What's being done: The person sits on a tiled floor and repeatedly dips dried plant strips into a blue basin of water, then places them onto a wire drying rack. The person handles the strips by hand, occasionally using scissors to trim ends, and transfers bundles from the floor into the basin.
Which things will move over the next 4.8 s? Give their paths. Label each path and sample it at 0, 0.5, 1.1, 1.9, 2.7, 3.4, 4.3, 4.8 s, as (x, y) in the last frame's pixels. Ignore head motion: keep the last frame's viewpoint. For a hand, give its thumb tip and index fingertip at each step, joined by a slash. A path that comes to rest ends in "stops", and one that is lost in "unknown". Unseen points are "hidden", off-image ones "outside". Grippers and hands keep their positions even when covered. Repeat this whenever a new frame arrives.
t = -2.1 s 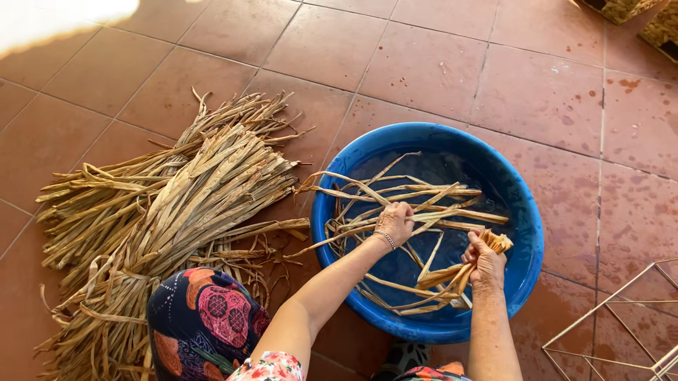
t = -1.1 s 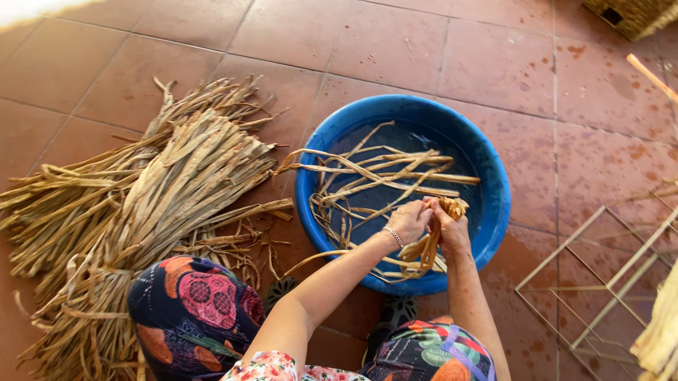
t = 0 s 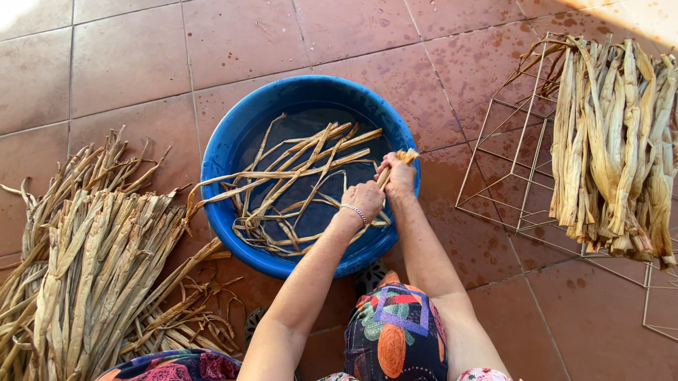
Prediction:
bundle of wet plant strips: (382, 180) (401, 167) (403, 182) (353, 207) (358, 220) (363, 204) stops
left hand: (379, 195)/(373, 196) (396, 193)/(389, 198) (362, 241)/(356, 249) (326, 196)/(314, 170) (329, 169)/(324, 159) (338, 206)/(340, 202) (352, 188)/(353, 187) (357, 186)/(355, 187)
right hand: (388, 147)/(384, 152) (427, 122)/(428, 128) (450, 136)/(452, 139) (348, 172)/(350, 161) (335, 210)/(334, 201) (345, 170)/(343, 172) (364, 173)/(361, 167) (365, 172)/(361, 174)

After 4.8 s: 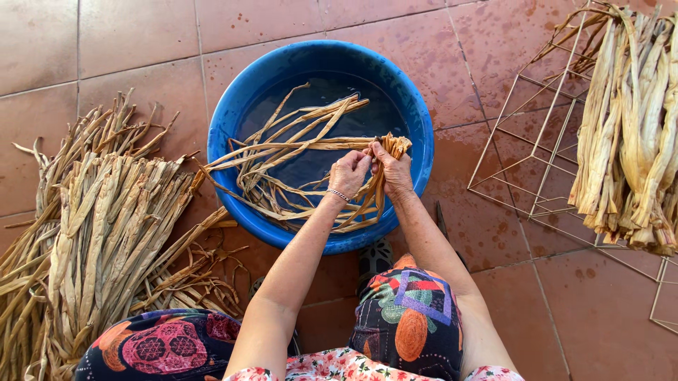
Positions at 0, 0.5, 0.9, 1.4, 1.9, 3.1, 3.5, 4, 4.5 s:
bundle of wet plant strips: (377, 180) (386, 172) (402, 163) (394, 147) (357, 193) (375, 172) (373, 175) (386, 153) (414, 134)
left hand: (368, 158)/(366, 159) (369, 180)/(367, 186) (353, 200)/(349, 204) (291, 208)/(293, 203) (320, 143)/(311, 127) (360, 170)/(354, 162) (363, 156)/(363, 157) (373, 170)/(368, 175) (333, 198)/(328, 203)
right hand: (377, 144)/(373, 145) (402, 123)/(403, 128) (463, 108)/(466, 113) (428, 87)/(422, 93) (330, 184)/(331, 181) (366, 136)/(367, 135) (363, 141)/(360, 139) (405, 104)/(414, 102) (488, 74)/(495, 77)

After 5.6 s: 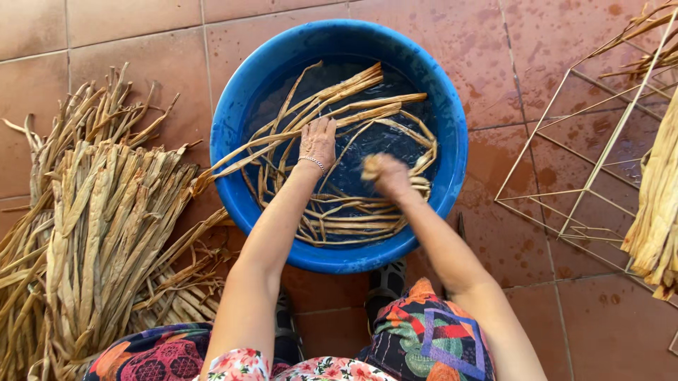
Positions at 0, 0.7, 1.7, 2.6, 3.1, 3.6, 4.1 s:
bundle of wet plant strips: (387, 206) (395, 182) (387, 206) (414, 187) (424, 177) (446, 152) (373, 185)
left hand: (336, 137)/(338, 120) (363, 186)/(363, 179) (385, 170)/(386, 169) (404, 195)/(399, 198) (390, 214)/(384, 219) (362, 239)/(357, 241) (344, 195)/(343, 177)
right hand: (368, 167)/(364, 152) (394, 134)/(392, 133) (383, 162)/(381, 161) (441, 130)/(444, 124) (484, 100)/(486, 100) (550, 87)/(541, 99) (374, 155)/(372, 150)

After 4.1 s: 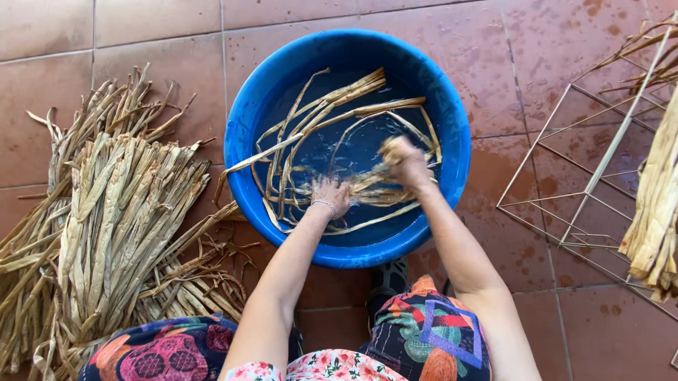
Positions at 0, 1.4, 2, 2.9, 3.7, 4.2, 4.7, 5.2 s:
bundle of wet plant strips: (379, 186) (407, 181) (394, 196) (403, 213) (388, 203) (383, 199) (402, 193) (409, 196)
left hand: (351, 195)/(351, 179) (374, 175)/(381, 171) (343, 173)/(353, 152) (354, 174)/(356, 166) (377, 197)/(379, 181) (367, 181)/(368, 179) (381, 178)/(382, 166) (395, 178)/(397, 176)
right hand: (382, 156)/(380, 151) (421, 141)/(421, 136) (393, 178)/(385, 164) (386, 183)/(388, 179) (383, 188)/(387, 186) (375, 191)/(379, 186) (400, 159)/(397, 150) (416, 158)/(405, 152)

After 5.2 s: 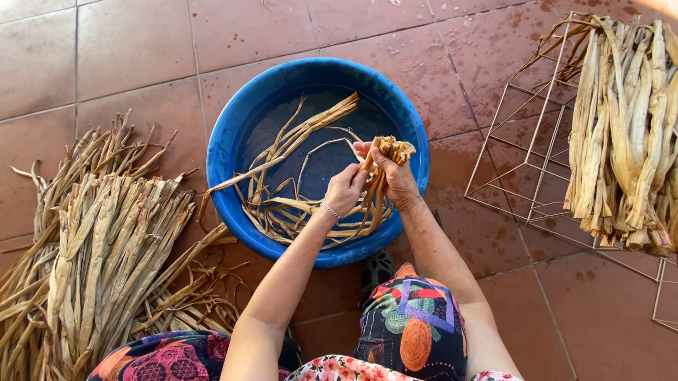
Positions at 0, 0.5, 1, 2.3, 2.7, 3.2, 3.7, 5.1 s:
bundle of wet plant strips: (377, 185) (392, 170) (408, 165) (447, 134) (379, 167) (376, 189) (373, 178) (362, 196)
long tan plant strip: (278, 161) (278, 161) (278, 161) (278, 161) (278, 161) (281, 143) (287, 140) (283, 184)
left hand: (363, 172)/(365, 171) (384, 179)/(377, 183) (390, 189)/(383, 196) (325, 209)/(320, 214) (321, 198)/(319, 174) (310, 162)/(312, 160) (302, 154)/(301, 149) (316, 161)/(313, 158)
right hand: (376, 148)/(367, 146) (401, 127)/(399, 131) (447, 111)/(450, 116) (536, 75)/(540, 77) (387, 112)/(387, 114) (339, 177)/(334, 170) (355, 138)/(361, 127) (344, 178)/(343, 174)

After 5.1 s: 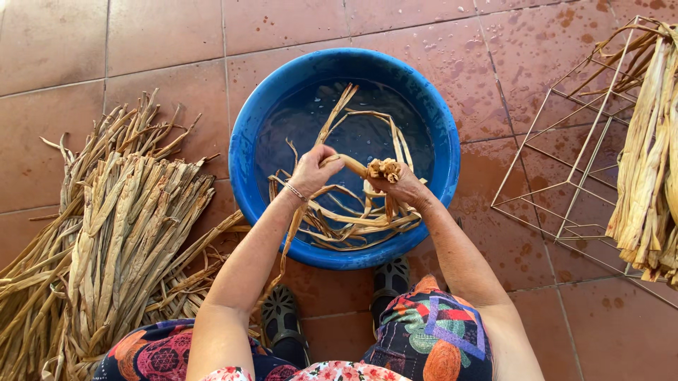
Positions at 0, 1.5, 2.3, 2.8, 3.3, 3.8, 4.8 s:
bundle of wet plant strips: (386, 201) (388, 192) (381, 191) (379, 191) (376, 195) (375, 198) (375, 191)
long tan plant strip: (309, 190) (330, 227) (282, 180) (271, 184) (296, 183) (337, 191) (340, 172)
left hand: (341, 161)/(338, 158) (366, 170)/(363, 172) (344, 169)/(347, 161) (322, 170)/(325, 169) (333, 168)/(329, 161) (354, 181)/(349, 182) (341, 164)/(341, 165)
right hand: (368, 181)/(367, 176) (374, 178)/(373, 172) (364, 175)/(359, 164) (366, 178)/(364, 170) (360, 183)/(358, 176) (363, 182)/(365, 177) (361, 172)/(361, 167)

